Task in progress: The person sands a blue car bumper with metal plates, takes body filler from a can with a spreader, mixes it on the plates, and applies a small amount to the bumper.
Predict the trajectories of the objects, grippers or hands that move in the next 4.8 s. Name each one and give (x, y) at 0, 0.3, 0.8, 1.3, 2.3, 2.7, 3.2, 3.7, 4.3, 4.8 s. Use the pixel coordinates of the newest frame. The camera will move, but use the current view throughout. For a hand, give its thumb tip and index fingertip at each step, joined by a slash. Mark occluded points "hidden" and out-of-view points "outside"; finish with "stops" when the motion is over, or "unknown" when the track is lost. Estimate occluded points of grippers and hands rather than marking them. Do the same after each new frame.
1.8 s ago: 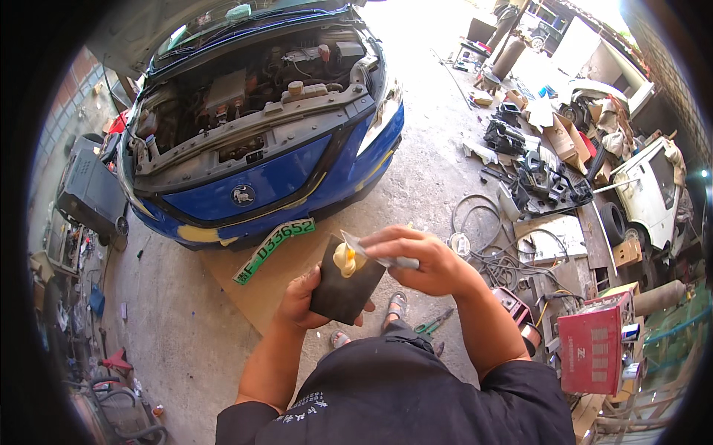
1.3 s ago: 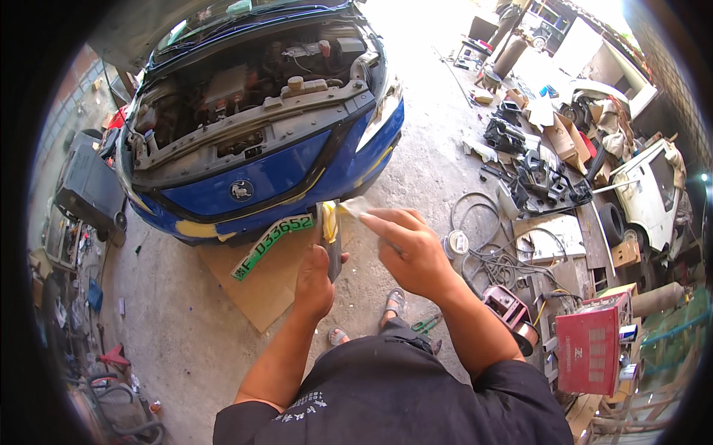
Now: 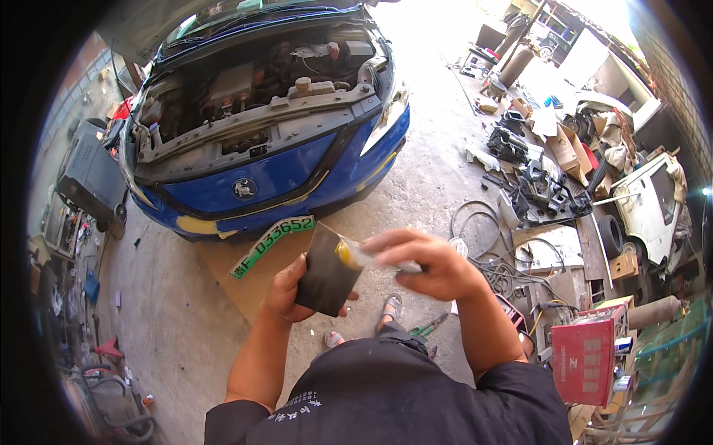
rectangular metal plate: (330, 270) (338, 251) (321, 245) (326, 253) (335, 254) (332, 247) (331, 257) (333, 263) (319, 245) (325, 276)
rectangular metal plate: (379, 256) (390, 217) (362, 238) (405, 240) (359, 245) (364, 246) (407, 238) (392, 239) (348, 246) (350, 235)
left hand: (300, 256)/(345, 251) (311, 245)/(343, 231) (295, 242)/(322, 229) (288, 248)/(333, 230) (321, 259)/(337, 234) (313, 247)/(334, 231) (294, 248)/(341, 235) (312, 257)/(342, 248) (303, 248)/(322, 232) (295, 252)/(341, 247)
right hand: (402, 272)/(382, 256) (399, 233)/(383, 208) (384, 261)/(357, 243) (421, 252)/(415, 224) (375, 268)/(353, 249) (387, 271)/(361, 253) (420, 246)/(414, 221) (411, 258)/(401, 227) (367, 262)/(346, 244) (384, 256)/(352, 247)

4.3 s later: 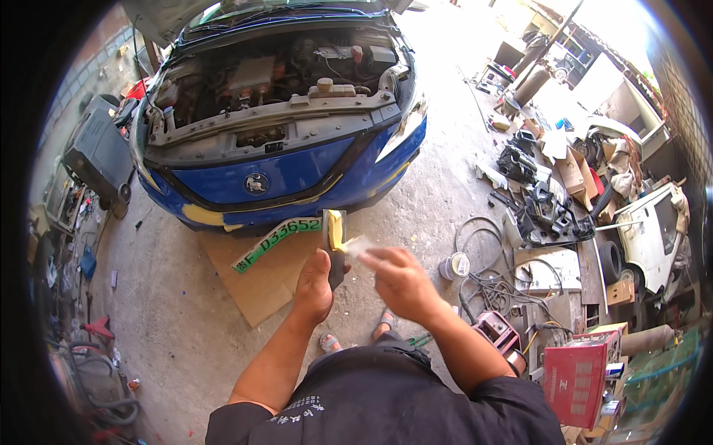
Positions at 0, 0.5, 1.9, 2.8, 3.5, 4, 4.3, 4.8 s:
rectangular metal plate: (334, 249) (340, 281) (346, 260) (353, 273) (347, 257) (344, 280) (344, 266) (347, 267)
rectangular metal plate: (365, 254) (372, 244) (385, 304) (415, 246) (379, 257) (374, 251) (430, 250) (407, 259)
left hand: (319, 251)/(338, 237) (313, 255)/(358, 254) (330, 268)/(341, 235) (328, 254)/(365, 253) (332, 258)/(352, 242) (316, 257)/(363, 257) (311, 252)/(357, 247) (336, 264)/(358, 258)
right hand: (382, 272)/(365, 252) (403, 268)/(374, 256) (400, 298)/(387, 272) (434, 266)/(431, 237) (393, 283)/(377, 264) (405, 279)/(374, 264) (432, 268)/(425, 249) (425, 265)/(418, 228)

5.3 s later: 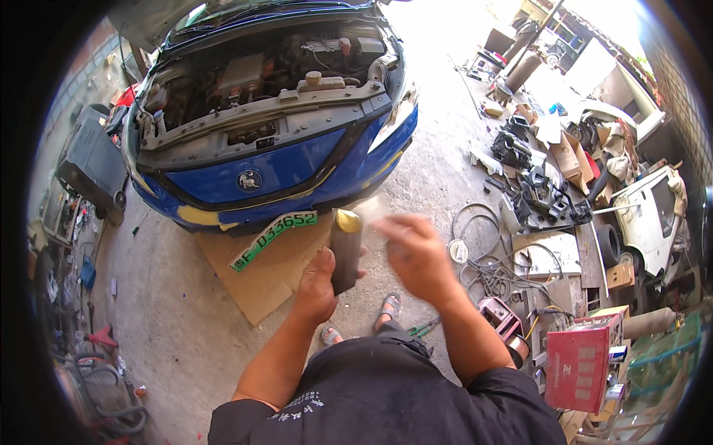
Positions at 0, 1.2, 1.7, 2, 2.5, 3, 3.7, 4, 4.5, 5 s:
rectangular metal plate: (345, 251) (350, 258) (357, 268) (339, 246) (346, 284) (339, 266) (333, 249) (328, 244) (339, 283) (334, 254)
rectangular metal plate: (377, 221) (384, 270) (387, 227) (373, 245) (375, 241) (373, 269) (367, 222) (350, 225) (372, 237) (371, 261)
left hand: (325, 253)/(347, 238) (347, 265)/(355, 235) (324, 253)/(367, 249) (323, 248)/(344, 233) (313, 255)/(363, 255) (331, 258)/(343, 226) (311, 247)/(338, 232) (314, 252)/(331, 236) (301, 255)/(355, 257) (334, 263)/(335, 230)
right hand: (390, 252)/(374, 231) (392, 264)/(384, 236) (407, 247)/(385, 228) (395, 266)/(375, 244) (409, 266)/(378, 253) (383, 267)/(376, 239) (381, 244)/(364, 223) (369, 255)/(347, 234) (403, 259)/(374, 247) (381, 254)/(371, 224)

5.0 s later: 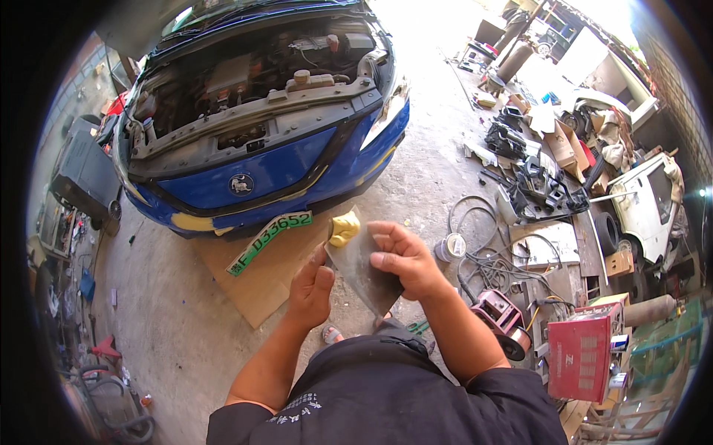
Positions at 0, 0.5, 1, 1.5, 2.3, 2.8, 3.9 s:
rectangular metal plate: (328, 259) (332, 275) (307, 251) (305, 278) (320, 239) (322, 189) (313, 258)
rectangular metal plate: (365, 265) (359, 235) (342, 245) (324, 245) (357, 226) (371, 161) (329, 207)
left hand: (328, 269)/(327, 235) (293, 260)/(342, 254) (287, 257)/(312, 238) (271, 257)/(322, 251) (308, 244)/(322, 235) (295, 182)/(329, 183) (308, 260)/(317, 256)
right hand: (375, 258)/(364, 227) (376, 252)/(354, 237) (360, 269)/(342, 249) (370, 268)/(327, 255) (372, 225)/(362, 196) (374, 184)/(369, 165) (331, 217)/(328, 202)

